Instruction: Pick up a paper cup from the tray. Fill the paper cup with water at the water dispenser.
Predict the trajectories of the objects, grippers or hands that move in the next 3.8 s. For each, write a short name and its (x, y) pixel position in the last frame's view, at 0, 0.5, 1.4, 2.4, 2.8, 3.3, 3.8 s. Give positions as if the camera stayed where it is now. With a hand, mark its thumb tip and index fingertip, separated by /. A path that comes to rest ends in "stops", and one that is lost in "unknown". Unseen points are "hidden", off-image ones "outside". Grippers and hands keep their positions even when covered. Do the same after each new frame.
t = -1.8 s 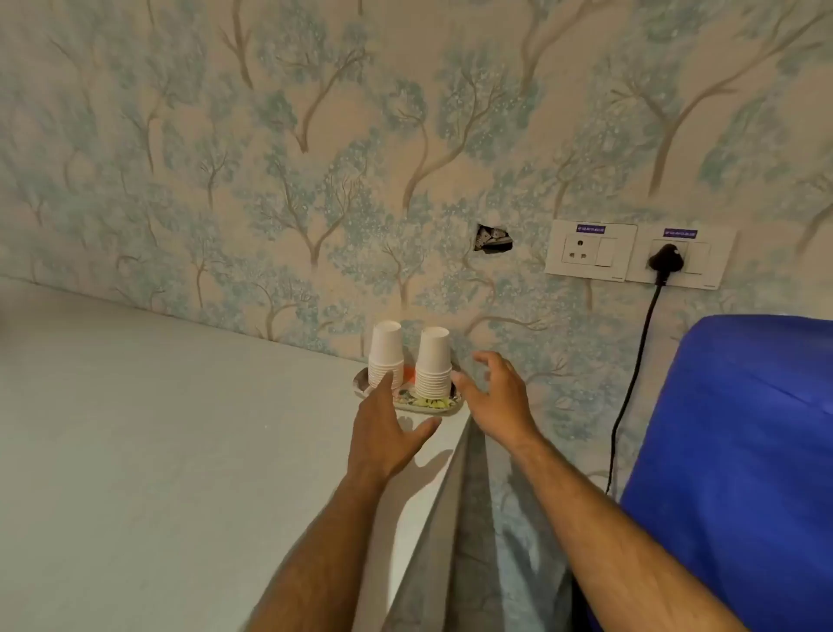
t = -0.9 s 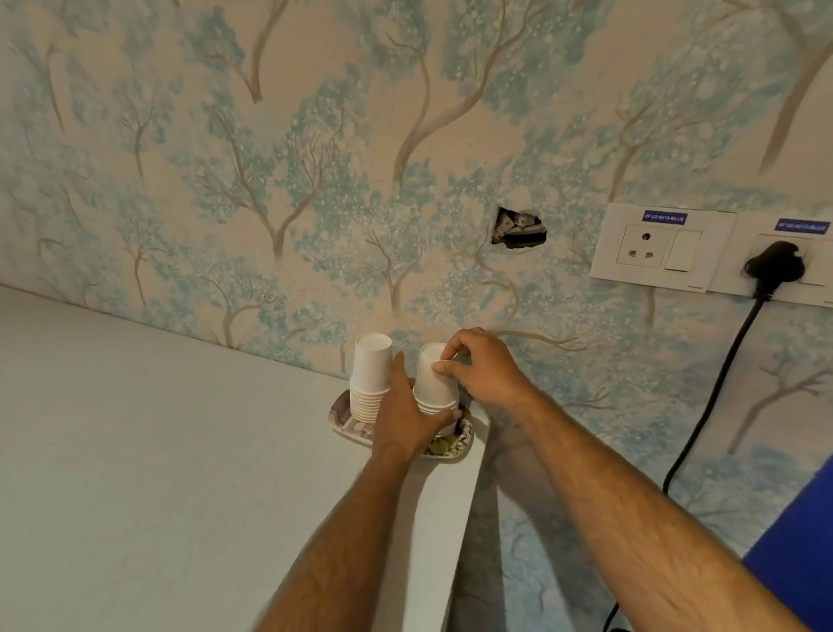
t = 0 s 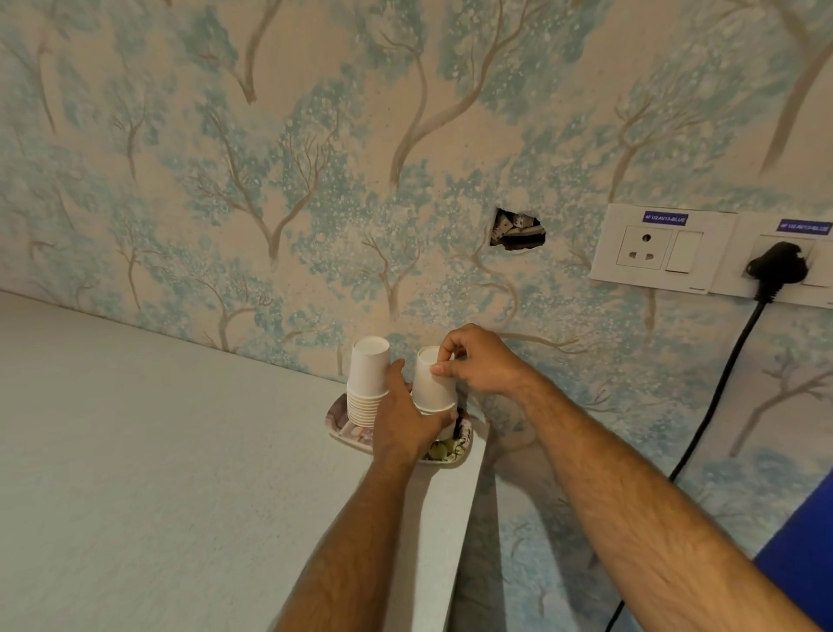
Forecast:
white paper cup: (435, 378) (436, 355) (481, 332) outside outside outside outside
left hand: (460, 408)/(398, 360) (456, 409)/(399, 362) (461, 369)/(406, 329) outside outside outside outside
right hand: (431, 371)/(440, 365) (434, 343)/(444, 340) (516, 343)/(498, 346) outside outside outside outside

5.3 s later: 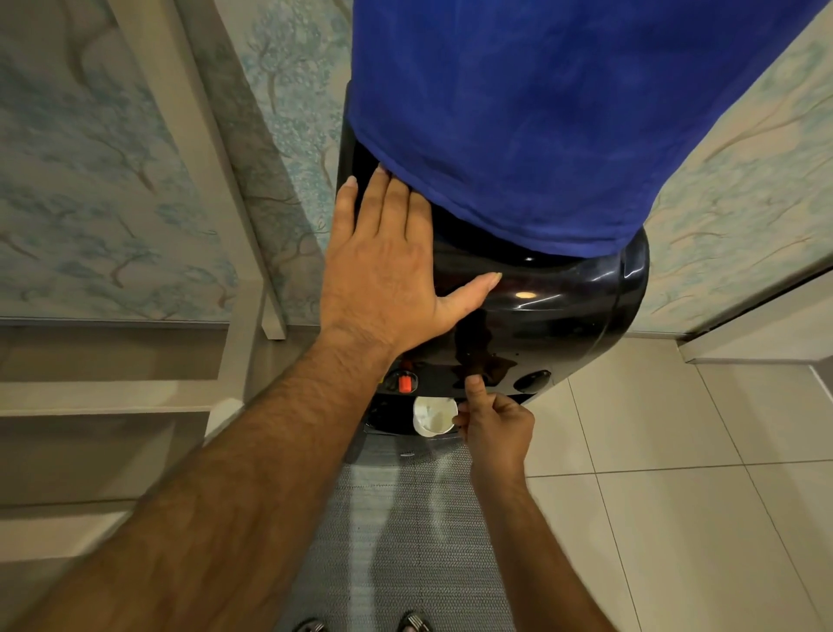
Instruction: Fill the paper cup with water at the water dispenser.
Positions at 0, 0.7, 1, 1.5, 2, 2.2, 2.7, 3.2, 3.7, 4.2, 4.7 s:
right hand: (469, 376)/(460, 410) (469, 376)/(461, 410) (469, 376)/(462, 410) (469, 376)/(462, 411) (470, 375)/(464, 411) (469, 376)/(464, 412) (470, 375)/(464, 412) (471, 375)/(466, 414) (465, 406)/(467, 437) (400, 431)/(437, 405) (404, 435)/(446, 408)

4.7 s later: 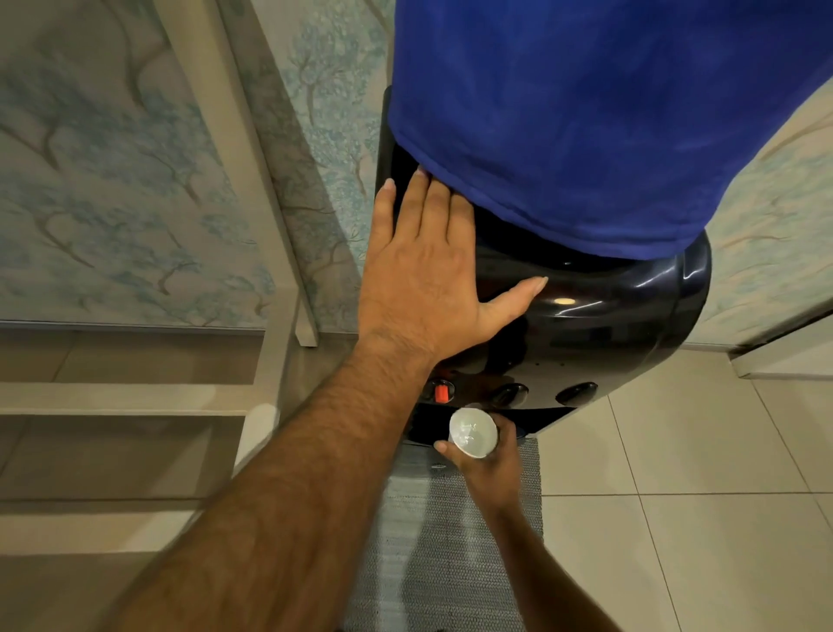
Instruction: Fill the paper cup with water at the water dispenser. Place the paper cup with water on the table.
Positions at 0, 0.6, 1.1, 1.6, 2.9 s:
white paper cup: (472, 433) (519, 465) (489, 253) hidden hidden
left hand: (531, 275)/(446, 194) (526, 304)/(458, 191) (378, 27)/outside unknown
right hand: (438, 445)/(482, 419) (449, 501)/(516, 438) (351, 291)/(497, 180) unknown

